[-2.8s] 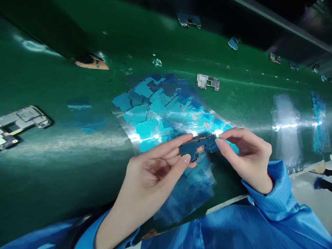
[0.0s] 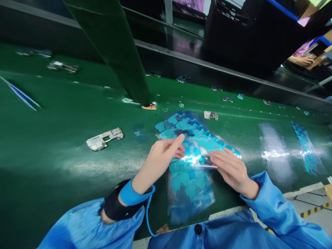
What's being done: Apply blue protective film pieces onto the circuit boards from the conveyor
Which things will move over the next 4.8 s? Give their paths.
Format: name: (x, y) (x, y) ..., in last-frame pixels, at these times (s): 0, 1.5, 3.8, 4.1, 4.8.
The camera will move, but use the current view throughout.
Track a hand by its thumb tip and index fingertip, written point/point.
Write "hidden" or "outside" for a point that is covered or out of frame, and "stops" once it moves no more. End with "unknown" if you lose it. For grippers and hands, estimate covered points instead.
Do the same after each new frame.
phone circuit board: (63, 67) hidden hidden (72, 76) (203, 149)
clear plastic backing sheet: (196, 166) (279, 158) (267, 143) stops
blue protective film piece: hidden hidden hidden (220, 145) (205, 152)
left hand: (186, 136)/(185, 149) (283, 138)/(277, 136) unknown
right hand: (215, 167)/(207, 162) (328, 152)/(313, 146) unknown

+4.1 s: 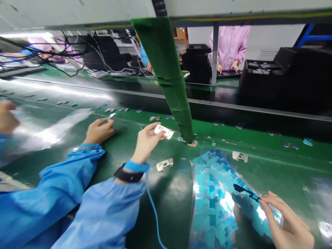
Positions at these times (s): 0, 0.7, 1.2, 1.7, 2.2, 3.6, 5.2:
phone circuit board: (164, 131) (226, 193) (227, 197) stops
blue protective film piece: (246, 192) (228, 196) stops
left hand: (169, 129)/(164, 124) (222, 192)/(223, 182) (222, 202)/(226, 187) (223, 205)/(226, 187) (222, 205)/(226, 188) (224, 202)/(224, 189) unknown
right hand: (263, 205)/(261, 204) (239, 200)/(240, 200) (240, 201)/(241, 200) (239, 202)/(241, 201) (239, 203)/(240, 202) (238, 203)/(239, 201) (237, 206)/(237, 202)

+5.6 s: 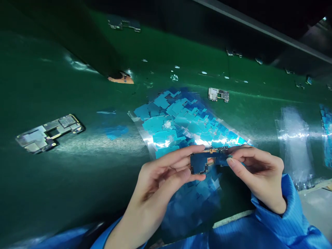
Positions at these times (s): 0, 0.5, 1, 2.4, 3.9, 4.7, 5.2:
phone circuit board: (210, 160) (210, 158) (207, 155) (206, 154) (199, 148) (197, 129) (240, 67)
left hand: (193, 165)/(203, 146) (197, 157)/(202, 145) (196, 156)/(203, 145) (205, 161)/(204, 143) (205, 164)/(214, 148) (184, 140)/(182, 132) (151, 121)/(157, 116)
right hand: (226, 162)/(229, 162) (226, 160)/(229, 162) (225, 157)/(227, 157) (232, 150)/(229, 146) (223, 155)/(217, 156) (200, 123)/(208, 134) (222, 91)/(224, 87)

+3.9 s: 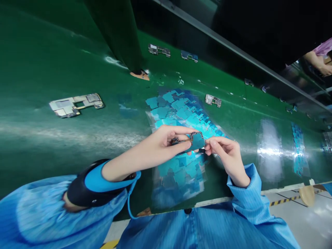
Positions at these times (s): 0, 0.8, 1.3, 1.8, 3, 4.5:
phone circuit board: (191, 142) (191, 126) (259, 97) stops
phone circuit board: (159, 50) (159, 50) (159, 50) (159, 50) (159, 50) (200, 74)
left hand: (195, 144)/(203, 137) (183, 123)/(182, 120) (161, 108)/(165, 106) (182, 127)/(185, 127) (166, 108)/(173, 110) (162, 112)/(160, 100)
right hand: (209, 142)/(205, 143) (196, 117)/(200, 127) (215, 99)/(216, 96) (210, 126)/(213, 113) (177, 122)/(174, 116) (202, 66)/(205, 60)

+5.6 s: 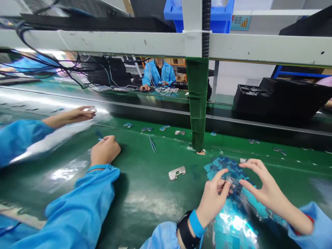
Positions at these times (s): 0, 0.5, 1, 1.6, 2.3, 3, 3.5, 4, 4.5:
phone circuit board: (231, 184) (259, 224) (260, 217) (249, 186) (245, 178) stops
blue protective film piece: hidden hidden (252, 189) (249, 193) (247, 195) stops
left hand: (233, 182)/(232, 172) (253, 212)/(244, 193) (254, 211)/(235, 181) (241, 193)/(238, 184) (240, 199)/(242, 187) stops
right hand: (241, 180)/(239, 169) (248, 183)/(245, 172) (255, 186)/(256, 187) (261, 195)/(263, 195) (258, 197)/(260, 194) stops

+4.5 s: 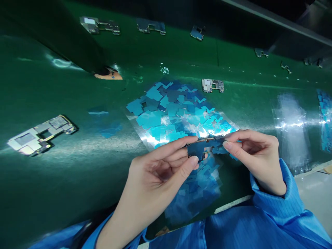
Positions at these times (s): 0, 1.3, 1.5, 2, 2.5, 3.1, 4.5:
phone circuit board: (206, 147) (208, 149) (209, 148) (211, 146) (215, 146) (236, 72) (271, 49)
phone circuit board: (100, 26) (100, 26) (100, 26) (100, 26) (100, 26) (100, 26) (126, 110)
blue protective film piece: (206, 146) (208, 147) (209, 146) (211, 145) (215, 145) (236, 70) (271, 49)
left hand: (199, 158)/(198, 138) (197, 157)/(197, 138) (199, 157)/(197, 138) (199, 154)/(196, 138) (199, 156)/(195, 137) (181, 140)/(180, 121) (122, 110)/(124, 98)
right hand: (223, 145)/(226, 144) (222, 145)/(225, 143) (223, 145)/(225, 143) (221, 145)/(224, 143) (222, 140)/(227, 142) (236, 78)/(233, 87) (185, 147)/(184, 117)

